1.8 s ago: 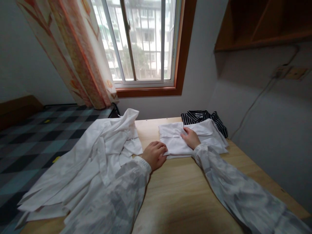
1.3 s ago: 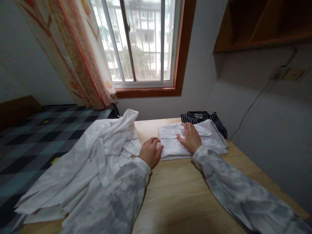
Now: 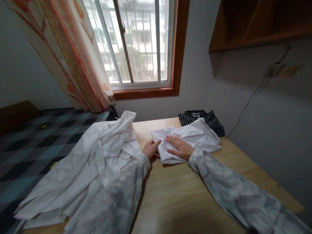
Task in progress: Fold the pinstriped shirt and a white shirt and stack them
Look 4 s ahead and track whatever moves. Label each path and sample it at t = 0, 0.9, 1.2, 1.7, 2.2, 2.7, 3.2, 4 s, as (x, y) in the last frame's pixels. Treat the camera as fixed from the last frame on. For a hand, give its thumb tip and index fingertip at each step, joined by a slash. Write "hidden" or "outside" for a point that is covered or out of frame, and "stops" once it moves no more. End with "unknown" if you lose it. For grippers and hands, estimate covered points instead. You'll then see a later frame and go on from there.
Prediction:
left hand: (164, 139)/(161, 144) (160, 142)/(154, 144) (160, 144)/(153, 144) (160, 146)/(152, 144) stops
right hand: (168, 150)/(164, 139) (176, 135)/(177, 135) (175, 139)/(175, 133) (186, 146)/(184, 140) (188, 143)/(191, 144) (192, 143)/(196, 145) (201, 142)/(201, 140) (193, 150)/(188, 140)

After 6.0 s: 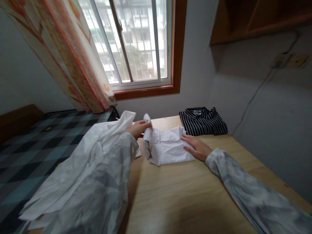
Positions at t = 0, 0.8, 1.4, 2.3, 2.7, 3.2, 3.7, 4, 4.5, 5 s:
white collared shirt: (169, 144) (178, 145) (172, 144) (167, 144) (168, 145) (170, 148) (168, 138) (166, 143) stops
left hand: (156, 125)/(150, 126) (177, 136)/(175, 134) (161, 161)/(164, 149) (163, 166)/(164, 149) (155, 153)/(160, 147) (154, 152)/(159, 147) (154, 131)/(153, 135) (150, 140)/(147, 139) (148, 139)/(146, 144) (149, 139)/(147, 143)
right hand: (184, 147)/(180, 139) (188, 139)/(185, 133) (186, 144)/(182, 138) (181, 142)/(180, 142) (177, 139)/(180, 142) (190, 154)/(180, 144) (178, 124)/(178, 125) (178, 135)/(180, 130) (183, 137)/(182, 139) (181, 149)/(186, 152)

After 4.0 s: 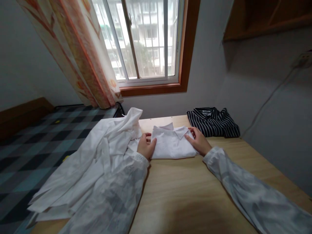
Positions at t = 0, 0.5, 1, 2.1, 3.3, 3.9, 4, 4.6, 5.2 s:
left hand: (156, 139)/(153, 137) (155, 138)/(152, 142) (156, 137)/(153, 141) (162, 143)/(162, 143) (159, 145)/(157, 145) (154, 146)/(155, 144) (154, 147)/(159, 137) (158, 142)/(158, 139) (170, 158)/(172, 146)
right hand: (186, 135)/(188, 130) (191, 138)/(190, 139) (189, 151)/(194, 154) (194, 138)/(193, 143) (195, 140)/(196, 143) (186, 128)/(188, 126) (177, 129)/(177, 122) (174, 136)/(174, 138) (188, 133)/(187, 129)

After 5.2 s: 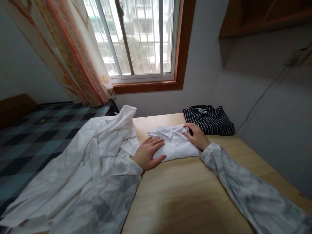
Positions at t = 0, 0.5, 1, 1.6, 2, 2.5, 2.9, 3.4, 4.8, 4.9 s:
white collared shirt: (174, 142) (167, 135) (165, 130) (165, 130) (164, 129) (164, 130) (164, 131) (164, 133) (166, 149) (166, 149)
left hand: (166, 158)/(168, 145) (158, 145)/(156, 140) (160, 148)/(157, 146) (157, 146)/(156, 149) (158, 147)/(157, 149) (161, 148)/(159, 152) (157, 149)/(155, 150) (156, 150)/(155, 150) (145, 140)/(144, 137) (145, 140)/(145, 137)
right hand: (184, 132)/(183, 128) (186, 144)/(185, 143) (169, 148)/(168, 147) (165, 145)/(166, 147) (164, 140)/(165, 143) (165, 142)/(168, 146) (165, 151)/(162, 150) (174, 143)/(171, 144) (181, 134)/(181, 133) (180, 134)/(180, 133)

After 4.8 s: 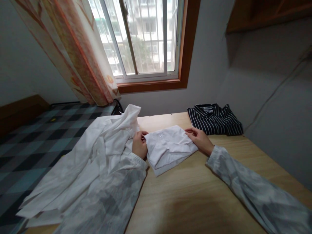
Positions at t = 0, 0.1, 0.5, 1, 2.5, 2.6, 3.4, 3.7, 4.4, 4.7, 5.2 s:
right hand: (186, 133)/(185, 132) (185, 133)/(184, 132) (186, 134)/(186, 133) (183, 134)/(185, 136) (183, 133)/(184, 136) (185, 134)/(185, 136) (183, 140)/(185, 135) (184, 144)/(185, 144) (190, 142)/(185, 141) (190, 141)/(188, 140) (192, 138)/(188, 134)

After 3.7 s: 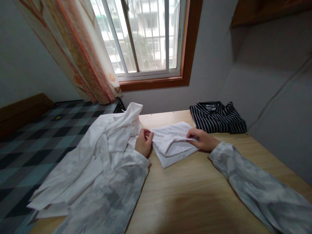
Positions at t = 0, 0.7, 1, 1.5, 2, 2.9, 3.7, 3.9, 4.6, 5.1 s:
left hand: (154, 133)/(150, 133) (158, 134)/(154, 136) (164, 138)/(156, 135) (166, 146)/(160, 141) (176, 170)/(182, 149) (163, 142)/(160, 142) (162, 143)/(161, 136) (157, 137)/(156, 138) (154, 134)/(153, 133) (158, 138)/(155, 142)
right hand: (186, 142)/(188, 141) (192, 139)/(187, 139) (192, 139)/(190, 138) (195, 136)/(190, 132) (190, 148)/(184, 135) (192, 143)/(188, 140) (191, 149)/(191, 152) (193, 138)/(190, 130) (188, 136)/(187, 132) (161, 137)/(163, 131)

